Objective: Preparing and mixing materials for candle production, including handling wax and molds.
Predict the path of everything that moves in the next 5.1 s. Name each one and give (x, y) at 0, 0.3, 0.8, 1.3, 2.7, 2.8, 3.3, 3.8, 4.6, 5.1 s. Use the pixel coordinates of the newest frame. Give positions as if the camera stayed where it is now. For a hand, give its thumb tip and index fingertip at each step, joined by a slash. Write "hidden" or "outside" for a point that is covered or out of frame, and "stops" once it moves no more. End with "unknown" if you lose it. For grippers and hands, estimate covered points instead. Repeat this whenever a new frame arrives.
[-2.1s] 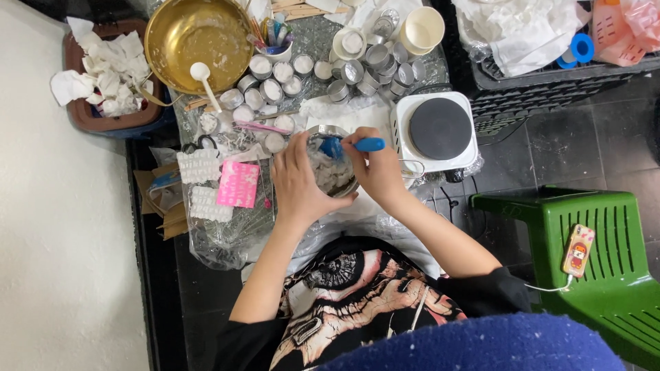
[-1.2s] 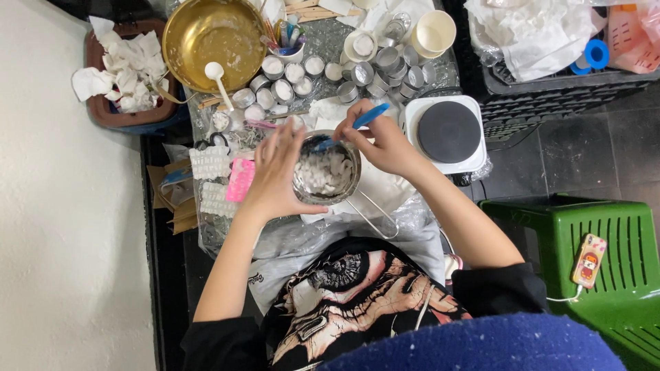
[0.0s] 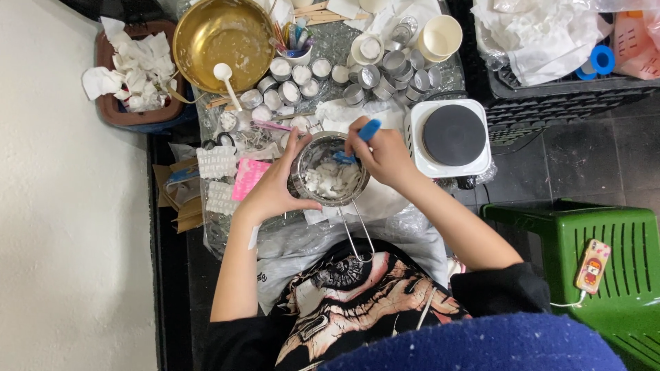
small steel melting pot with wire handle: (331, 169) (333, 173) (333, 173) (335, 172) (341, 167) stops
blue silicone spatula: (357, 142) (372, 149) (350, 168) (346, 177) (364, 164) (349, 167) (353, 173) (368, 149) (397, 151) (363, 164)
left hand: (321, 212)/(293, 123) (332, 217)/(295, 131) (350, 214)/(314, 133) (352, 214)/(311, 130) (355, 209)/(324, 126) (355, 207)/(323, 125) (357, 208)/(325, 127) (356, 210)/(327, 128) (360, 204)/(324, 127) (360, 205)/(325, 127)
right hand: (352, 136)/(352, 138) (376, 138)/(375, 140) (346, 162)/(347, 160) (346, 175)/(345, 171) (354, 162)/(355, 159) (351, 164)/(352, 161) (348, 174)/(350, 167) (361, 155)/(364, 147) (394, 135)/(380, 155) (358, 150)/(356, 165)

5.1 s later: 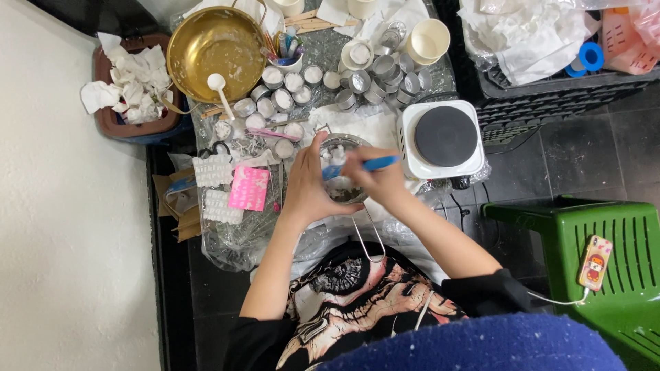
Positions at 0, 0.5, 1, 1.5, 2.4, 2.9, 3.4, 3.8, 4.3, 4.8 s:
blue silicone spatula: (359, 167) (346, 159) (342, 167) (353, 158) (372, 160) (380, 171) (398, 180) (398, 184) stops
left hand: (358, 208)/(320, 132) (358, 210)/(321, 133) (358, 209)/(320, 132) (360, 211)/(325, 134) (360, 212)/(324, 134) (351, 217)/(339, 132) (354, 216)/(334, 133) (353, 216)/(336, 132) (356, 214)/(335, 133) (357, 221)/(358, 142)
right hand: (353, 153)/(351, 168) (335, 149)/(339, 159) (334, 166)/(338, 171) (342, 159)/(344, 166) (365, 160)/(368, 170) (370, 176)/(374, 174) (386, 173)/(381, 162) (380, 196)/(381, 162) (377, 194)/(382, 160) (364, 184)/(365, 165)

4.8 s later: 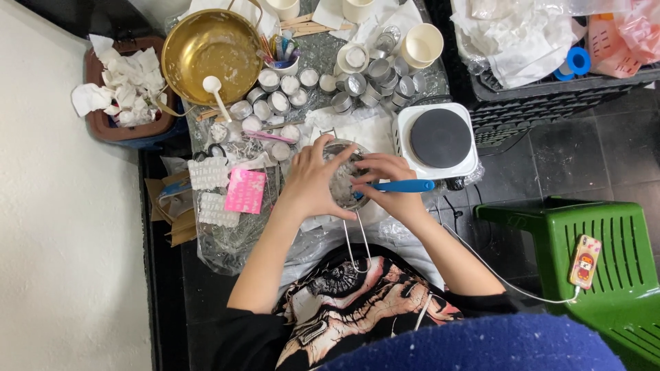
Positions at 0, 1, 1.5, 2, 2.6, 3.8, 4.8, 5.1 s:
blue silicone spatula: (392, 187) (395, 182) (393, 187) (388, 190) (385, 182) (375, 175) (373, 165) (374, 168)
left hand: (351, 221)/(351, 143) (352, 221)/(353, 149) (336, 178)/(323, 171) (320, 164)/(316, 160) (323, 158)/(327, 129) (325, 176)/(330, 179) (322, 180)/(324, 183) (323, 176)/(327, 176)
right hand: (358, 184)/(359, 165) (376, 169)/(373, 166) (359, 189)/(362, 149) (358, 190)/(360, 171) (353, 176)/(361, 158) (355, 168)/(347, 163) (348, 167)/(352, 134) (348, 165)/(337, 146)

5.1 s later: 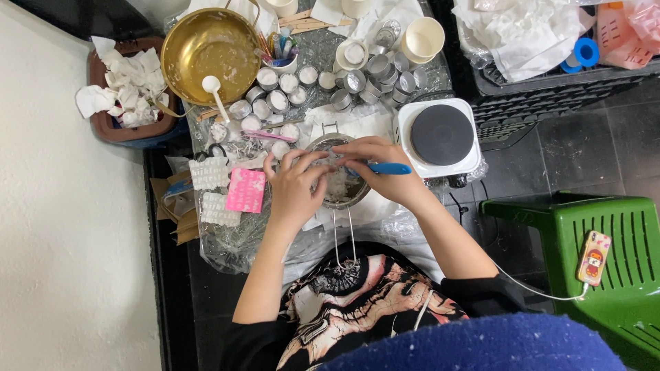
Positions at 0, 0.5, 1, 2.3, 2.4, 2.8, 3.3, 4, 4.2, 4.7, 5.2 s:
small steel melting pot with wire handle: (337, 171) (336, 171) (337, 171) (340, 173) (339, 173) (343, 173) (343, 175) (347, 181) (346, 180) stops
blue silicone spatula: (375, 168) (372, 165) (372, 167) (351, 184) (349, 176) (364, 162) (353, 172) (355, 163) (373, 170) (387, 160) (367, 166)
left hand: (324, 176)/(329, 175) (323, 172)/(326, 148) (320, 170)/(325, 153) (358, 216)/(318, 132) (357, 216)/(317, 133) (358, 214)/(321, 134) (357, 216)/(324, 136) (352, 220)/(330, 137) (350, 220)/(331, 138) (359, 214)/(328, 137) (358, 214)/(332, 137)
right hand: (349, 165)/(337, 146) (350, 169)/(341, 140) (342, 166)/(341, 143) (343, 165)/(341, 168) (342, 157)/(339, 160) (347, 149)/(340, 150) (346, 153)/(342, 151) (334, 179)/(333, 161) (350, 175)/(353, 164) (387, 136)/(369, 153) (356, 155)/(355, 162)

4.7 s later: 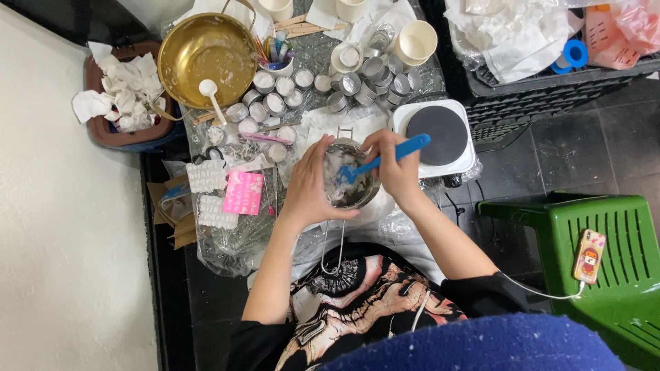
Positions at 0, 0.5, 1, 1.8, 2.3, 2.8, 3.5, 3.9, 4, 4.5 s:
blue silicone spatula: (384, 158) (364, 163) (365, 171) (387, 163) (402, 164) (384, 183) (393, 198) (406, 173) (409, 174) (380, 173)
left hand: (357, 212)/(326, 135) (356, 211)/(330, 135) (356, 212)/(330, 135) (354, 215)/(339, 136) stops
right hand: (384, 133)/(366, 151) (354, 153)/(353, 160) (354, 157)/(352, 163) (367, 158)/(368, 163) (407, 138)/(387, 158) (363, 198)/(367, 184) (381, 176)/(373, 193) (408, 152)/(394, 176) (411, 154)/(395, 177) (356, 166)/(359, 175)

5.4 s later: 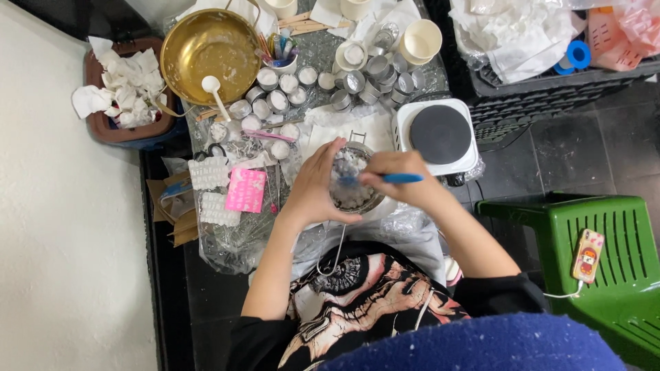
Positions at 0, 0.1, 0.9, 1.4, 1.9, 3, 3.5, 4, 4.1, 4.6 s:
small steel melting pot with wire handle: (352, 178) (354, 181) (338, 168) (343, 175) (345, 170) (349, 178) (348, 178) (348, 177) (349, 178) (351, 182)
blue silicone spatula: (379, 178) (393, 172) (359, 159) (358, 150) (372, 146) (401, 167) (380, 168) (352, 163) (354, 170) (379, 171)
left hand: (358, 217)/(338, 136) (355, 220)/(342, 138) (353, 213)/(299, 137) (339, 220)/(314, 130) (342, 217)/(324, 131) (360, 219)/(308, 142) (359, 220)/(307, 142) (360, 223)/(311, 145) (360, 223)/(311, 145) (354, 228)/(320, 146)
right hand: (361, 179)/(369, 177) (365, 175)/(373, 171) (346, 163)/(349, 159) (337, 160)/(346, 159) (355, 151)/(373, 151) (393, 147)/(383, 170) (364, 155)/(371, 166) (345, 152)/(345, 154) (345, 156)/(345, 156) (357, 173)/(371, 169)

